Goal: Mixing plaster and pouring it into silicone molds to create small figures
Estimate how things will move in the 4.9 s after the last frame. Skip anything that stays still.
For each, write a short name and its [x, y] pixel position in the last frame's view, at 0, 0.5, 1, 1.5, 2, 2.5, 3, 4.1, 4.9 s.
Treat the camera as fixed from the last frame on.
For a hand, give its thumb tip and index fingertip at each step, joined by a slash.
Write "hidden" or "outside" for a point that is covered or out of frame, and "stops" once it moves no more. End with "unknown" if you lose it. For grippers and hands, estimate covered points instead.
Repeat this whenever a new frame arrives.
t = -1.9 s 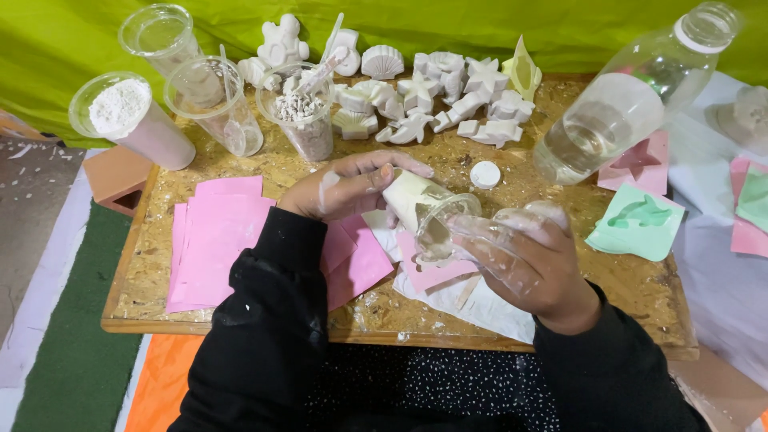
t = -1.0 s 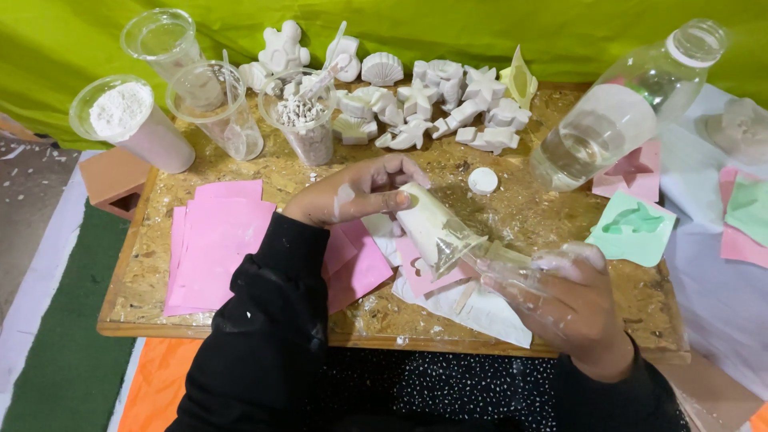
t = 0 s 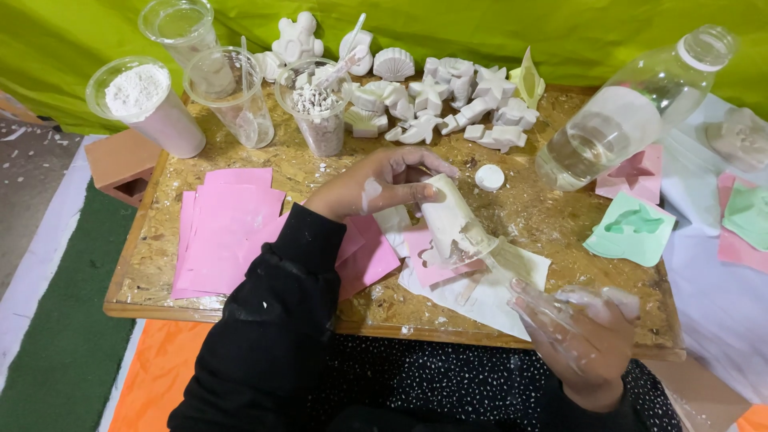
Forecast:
small clear cup of wet plaster: [454, 221] [451, 216] [445, 211] [440, 205] [437, 226] [432, 219] [443, 220] [434, 167] [445, 155]
plaster-coated clear plastic spoon: [510, 281] [503, 285] [498, 285] [507, 277] [478, 241] [472, 240] [494, 263] [513, 255] [494, 150]
left hand: [436, 194]/[454, 177] [433, 189]/[450, 171] [427, 184]/[441, 168] [417, 179]/[422, 168] [387, 225]/[405, 182] [397, 214]/[429, 180] [408, 208]/[429, 184] [390, 189]/[385, 153] [441, 200]/[453, 147]
right hand: [533, 303]/[544, 310] [531, 308]/[535, 312] [534, 312]/[537, 315] [553, 316]/[564, 314] [509, 272]/[524, 259] [483, 259]/[481, 251] [530, 284]/[527, 278] [553, 271]/[551, 269] [499, 162]/[500, 131]

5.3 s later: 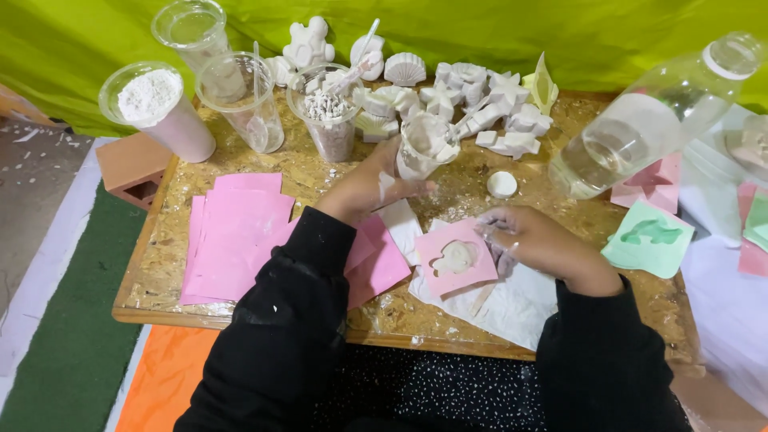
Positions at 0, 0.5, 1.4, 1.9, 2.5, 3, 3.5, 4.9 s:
small clear cup of wet plaster: [424, 146] [418, 153] [413, 153] [410, 157] [411, 164] stops
pink silicone mold with rounded cavity: [456, 257] [463, 241] [461, 242] [464, 243] [465, 243] [465, 243] [467, 242] [472, 241]
left hand: [437, 194]/[425, 152] [416, 194]/[406, 159] [428, 191]/[416, 138] [432, 194]/[419, 140] [419, 219]/[376, 166] [426, 228]/[418, 226] [425, 223]/[421, 232] [444, 223]/[437, 242]
right hand: [488, 229]/[480, 220] [495, 220]/[490, 212] [458, 281]/[444, 209] [457, 276]/[451, 203] [508, 230]/[501, 193] [505, 229]/[495, 193] [507, 229]/[495, 194] [509, 230]/[503, 193]

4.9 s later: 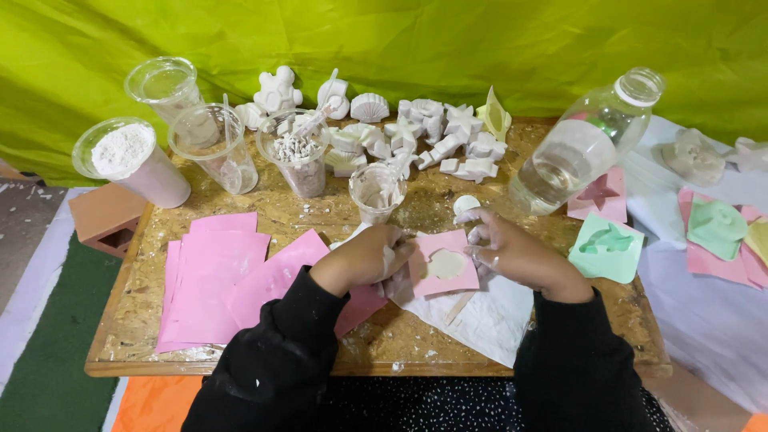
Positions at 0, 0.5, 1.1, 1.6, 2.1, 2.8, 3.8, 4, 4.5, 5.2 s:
pink paper sheet: [276, 277] [276, 277] [306, 274] [276, 283] [278, 277] [286, 277] [569, 398] [588, 232] [549, 377] [491, 288]
left hand: [413, 248]/[409, 266] [400, 237]/[398, 252] [350, 309]/[327, 261] [300, 294]/[298, 283] [303, 291]/[309, 281] [305, 291]/[311, 286] [354, 250]/[358, 240] [362, 255]/[361, 244] [373, 257]/[370, 249] [376, 258]/[373, 254]
right hand: [474, 250]/[466, 215] [480, 232]/[475, 205] [473, 220]/[473, 200] [473, 212]/[469, 199] [485, 201]/[486, 190] [489, 198]/[491, 183] [580, 379]/[545, 351] [546, 307]/[539, 311] [527, 348]/[496, 311] [538, 329]/[519, 318]

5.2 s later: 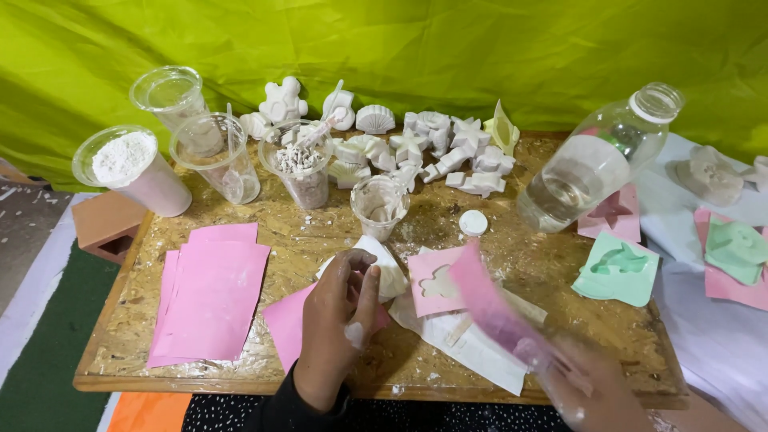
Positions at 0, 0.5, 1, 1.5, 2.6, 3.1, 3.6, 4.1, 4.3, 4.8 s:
pink paper sheet: [496, 307] [482, 405] [542, 289] [525, 300] [554, 323] [527, 328] [498, 332] [563, 282] [543, 311] [489, 389]
right hand: [546, 353]/[525, 340] [545, 401]/[501, 364] [561, 329]/[546, 334] [554, 359]/[529, 358] [589, 358]/[588, 316] [448, 400]/[443, 392] [544, 357]/[516, 329] [561, 344]/[557, 307] [513, 394]/[489, 386] [518, 420]/[495, 353]

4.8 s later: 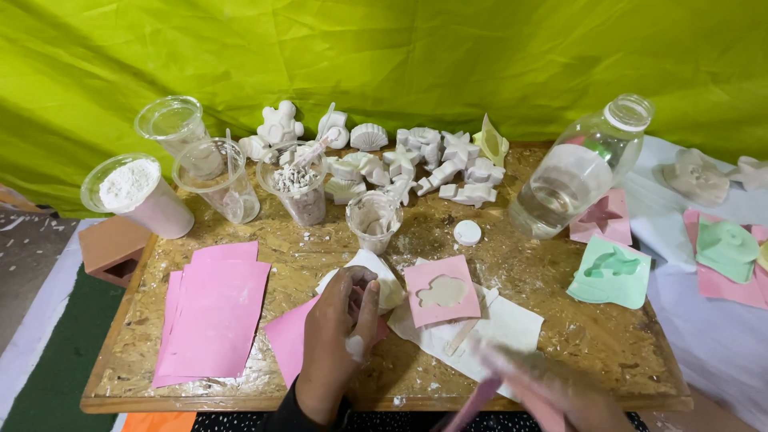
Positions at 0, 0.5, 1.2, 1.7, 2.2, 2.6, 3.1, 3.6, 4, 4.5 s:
pink paper sheet: [486, 396] [524, 286] [479, 426] [512, 313] [555, 262] [533, 286] [561, 288] [534, 300] [583, 263] [545, 282]
right hand: [516, 426]/[490, 360] [550, 351]/[545, 295] [492, 412]/[458, 386] [544, 336]/[546, 303] [571, 308]/[566, 279] [561, 337]/[561, 293] [559, 340]/[562, 275] [547, 347]/[537, 297] [569, 302]/[578, 266] [556, 334]/[553, 314]

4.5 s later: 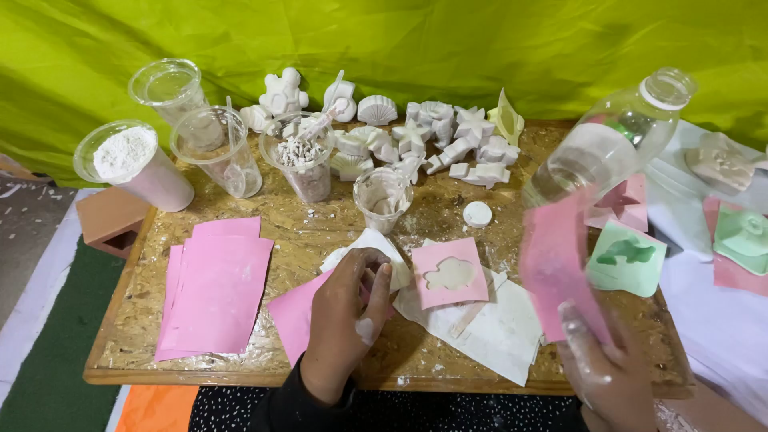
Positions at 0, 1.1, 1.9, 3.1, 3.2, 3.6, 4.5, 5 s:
pink paper sheet: [558, 266] [504, 341] hidden hidden [469, 404] [468, 400] [484, 365] [530, 270]
right hand: [568, 320]/[564, 299] [529, 334]/[510, 358] [502, 350]/[474, 329] [493, 368]/[472, 351] [490, 358]/[477, 334] [513, 363]/[499, 310] [514, 391]/[494, 340] [559, 331]/[557, 276]

